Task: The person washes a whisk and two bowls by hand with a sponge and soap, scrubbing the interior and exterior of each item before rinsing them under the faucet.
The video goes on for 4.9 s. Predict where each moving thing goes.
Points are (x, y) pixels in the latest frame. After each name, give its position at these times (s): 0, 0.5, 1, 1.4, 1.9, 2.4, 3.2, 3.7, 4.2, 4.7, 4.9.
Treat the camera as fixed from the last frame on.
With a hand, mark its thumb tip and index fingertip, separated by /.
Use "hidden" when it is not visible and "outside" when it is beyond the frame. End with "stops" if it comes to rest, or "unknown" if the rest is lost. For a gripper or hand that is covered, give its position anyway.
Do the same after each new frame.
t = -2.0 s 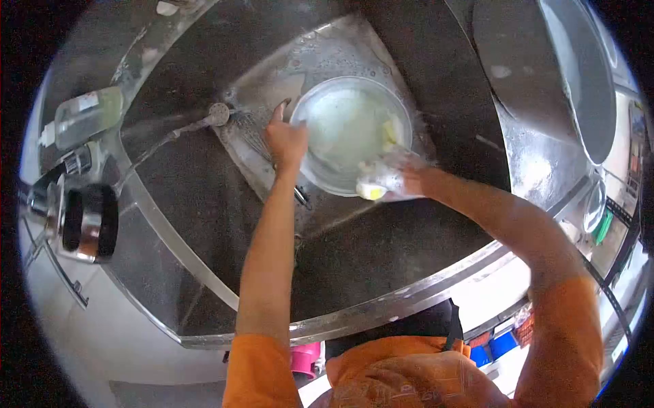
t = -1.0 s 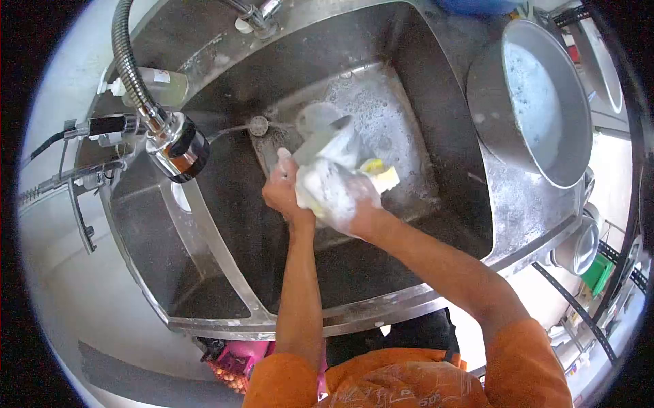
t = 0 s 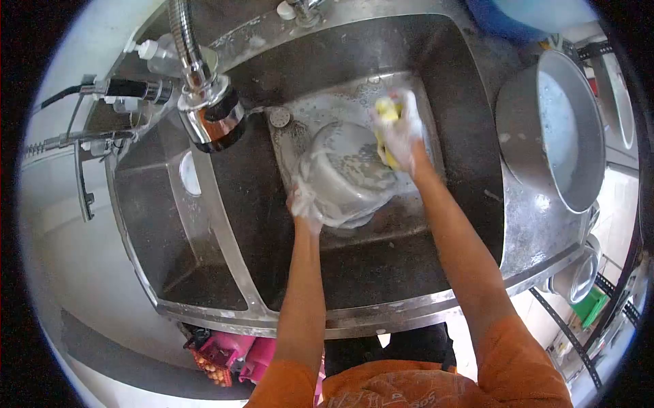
straight-sided aluminium pot: (345, 175) (341, 188) (348, 180) (354, 184) (336, 134) (410, 173) (389, 159) (395, 150) (391, 157) (387, 173) (377, 185)
yellow sponge: (388, 131) (342, 133) (355, 161) (368, 187) (316, 128) (339, 142) (363, 158) (360, 162) (356, 166) (353, 170) (371, 207)
left hand: (301, 184)/(304, 177) (294, 185)/(301, 184) (291, 178)/(299, 185) (296, 174)/(309, 186) (311, 150)/(315, 129) (337, 153)/(339, 156) (339, 164)/(336, 152) (339, 154)/(333, 141) (337, 158)/(327, 144) (342, 181)/(327, 169) (332, 173)/(322, 157)
right hand: (370, 116)/(375, 109) (338, 147)/(339, 140) (361, 135)/(364, 126) (358, 201)/(356, 180) (349, 143)/(345, 134) (423, 115)/(413, 117) (364, 160)/(359, 150) (366, 185)/(361, 178) (361, 182)/(360, 176) (351, 196)/(351, 192) (370, 198)/(371, 194)

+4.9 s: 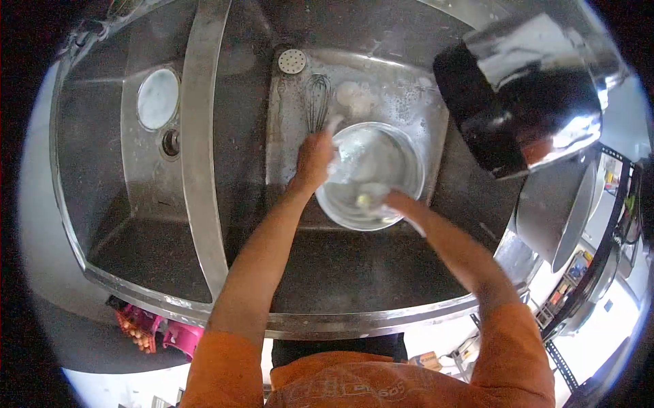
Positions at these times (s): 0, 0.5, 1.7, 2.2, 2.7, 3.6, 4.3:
straight-sided aluminium pot: (370, 175) (374, 175) (391, 154) stops
round stainless steel bowl: (157, 99) (157, 99) (157, 99) (159, 104) (94, 160) (362, 183) (403, 154)
yellow sponge: (365, 200) (381, 197) (428, 209) (422, 249) (408, 220) (376, 137) hidden
left hand: (333, 150)/(329, 128) (334, 158)/(328, 130) (179, 123)/(168, 106) (158, 119)/(158, 115) (65, 191)/(72, 173) (340, 195)/(343, 178) (350, 126)/(356, 118)
right hand: (368, 191)/(367, 187) (372, 201)/(373, 197) (427, 202)/(427, 185) (415, 239)/(423, 232) (411, 209)/(422, 172) (414, 107)/(385, 92) (458, 117)/(429, 105)

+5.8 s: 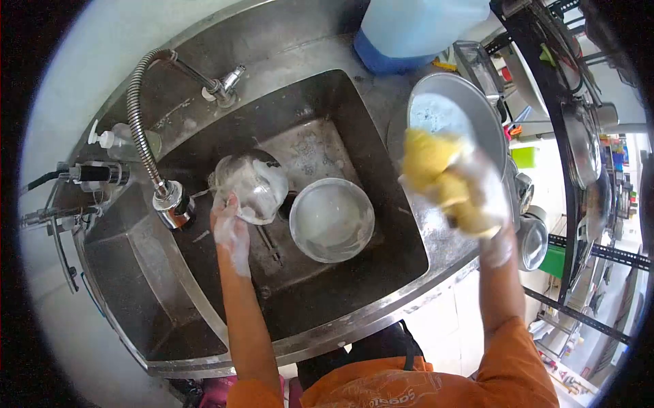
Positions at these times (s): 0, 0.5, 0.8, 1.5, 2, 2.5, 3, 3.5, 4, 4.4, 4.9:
round stainless steel bowl: (250, 187) (261, 181) (253, 184) (227, 190) (278, 225) (256, 210) (259, 225) (286, 214) (253, 217) (257, 214) (272, 216)
yellow sponge: (441, 178) (432, 139) (430, 123) (241, 227) (243, 204) (308, 233) (277, 212) (294, 172) (315, 199) (293, 203) (245, 243)
left hand: (231, 196)/(230, 181) (215, 189)/(231, 176) (221, 210)/(228, 199) (228, 234)/(235, 215) (239, 234)/(241, 221) (210, 238)/(225, 222) (223, 219)/(245, 213) (272, 236)/(275, 230) (249, 243)/(241, 231) (255, 242)/(253, 234) (261, 248)/(259, 232)
right hand: (438, 172)/(428, 153) (435, 143)/(434, 132) (415, 125)/(417, 102) (244, 215)/(247, 194) (247, 203)/(243, 188) (301, 225)/(294, 209) (286, 232)/(281, 217) (288, 197)/(289, 186) (317, 217)/(320, 204) (290, 220)/(289, 193) (249, 240)/(239, 220)

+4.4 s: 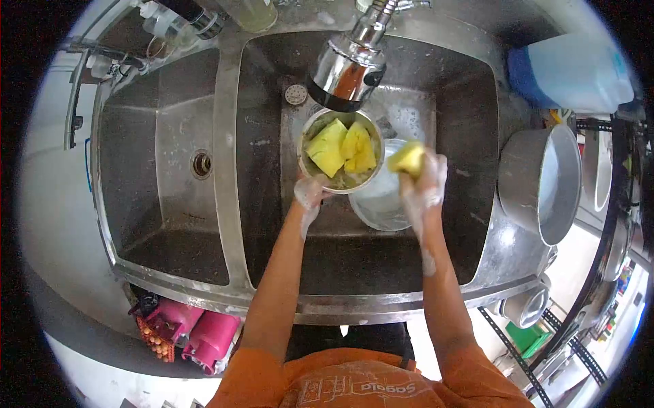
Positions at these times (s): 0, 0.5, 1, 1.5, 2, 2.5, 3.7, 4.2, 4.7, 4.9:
round stainless steel bowl: (341, 149) (370, 158) (367, 172) (334, 143) (374, 157) (363, 153) (358, 134) (349, 136) (348, 129) (347, 135)
yellow sponge: (407, 158) (324, 173) (364, 125) (323, 153) (362, 159) (354, 153) hidden (357, 140) (358, 150) (358, 163)
left hand: (326, 177)/(325, 168) (341, 187)/(342, 168) (344, 178)/(336, 147) (306, 153)/(301, 128) (339, 141)/(335, 136) (342, 143)/(336, 134) (339, 122)/(334, 107) (334, 119)/(336, 105) (329, 125)/(321, 113) (330, 138)/(317, 131)
right hand: (394, 173)/(408, 146) (330, 172)/(330, 144) (355, 138)/(355, 123) (334, 150)/(327, 134) (358, 161)/(361, 141) (359, 165)/(350, 150) (356, 156)/(352, 144) (356, 139)/(347, 134) (367, 150)/(352, 145) (360, 162)/(352, 155)

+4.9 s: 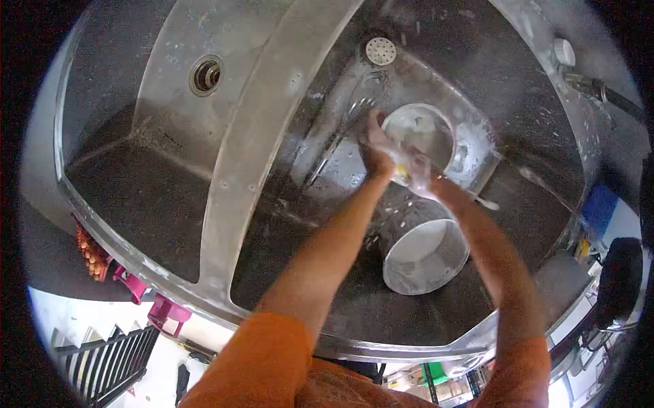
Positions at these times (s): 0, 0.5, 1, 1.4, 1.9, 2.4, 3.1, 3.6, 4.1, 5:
round stainless steel bowl: (418, 141) (423, 160) (409, 158) (398, 128) (402, 134) (468, 204) (467, 231) (473, 204) (462, 262) (498, 250)
yellow sponge: (402, 170) (414, 185) (395, 177) (384, 111) (385, 170) (502, 109) (511, 184) (454, 270) (527, 206) (424, 313)
left hand: (395, 131)/(385, 113) (407, 135)/(404, 109) (393, 132)/(393, 112) (370, 128)/(353, 119) (384, 118)/(389, 100) (472, 169)/(479, 176) (472, 189)/(468, 191) (440, 185)/(462, 184) (448, 213)/(453, 201) (440, 242)/(461, 262)
right hand: (404, 170)/(399, 157) (421, 183)/(405, 173) (405, 180)/(394, 163) (373, 135)/(370, 125) (394, 183)/(385, 161) (500, 151)/(499, 128) (507, 201)/(495, 179) (441, 269)/(479, 255) (523, 217)/(516, 194) (442, 311)/(462, 305)

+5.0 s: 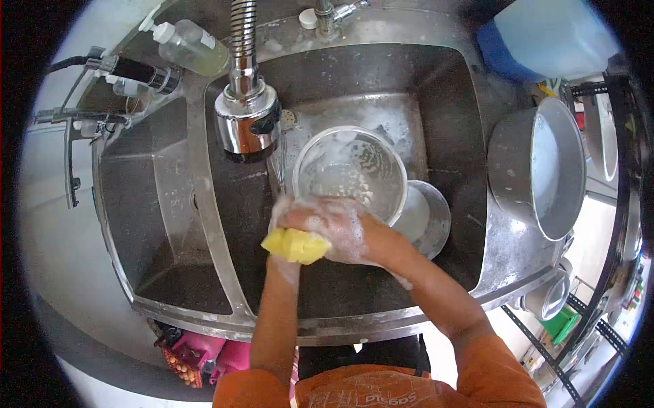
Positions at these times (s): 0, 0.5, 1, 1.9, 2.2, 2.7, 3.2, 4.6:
round stainless steel bowl: (349, 177) (363, 182) (331, 179) (351, 190) (350, 193) (316, 167) (293, 172) (238, 190)
yellow sponge: (296, 245) (332, 173) (346, 185) (325, 182) (368, 228) (545, 170) stops
left hand: (276, 203)/(314, 204) (327, 212)/(317, 185) (305, 193)/(301, 160) (317, 179)/(310, 165) (322, 203)/(317, 189) (290, 198)/(280, 168) (259, 199)/(248, 167) (190, 197)/(211, 178)
right hand: (309, 238)/(288, 223) (338, 192)/(341, 155) (338, 185)/(325, 167) (321, 214)/(333, 189) (377, 242)/(381, 217) (402, 74)/(407, 42) (363, 84)/(350, 106) (249, 147)/(238, 140)

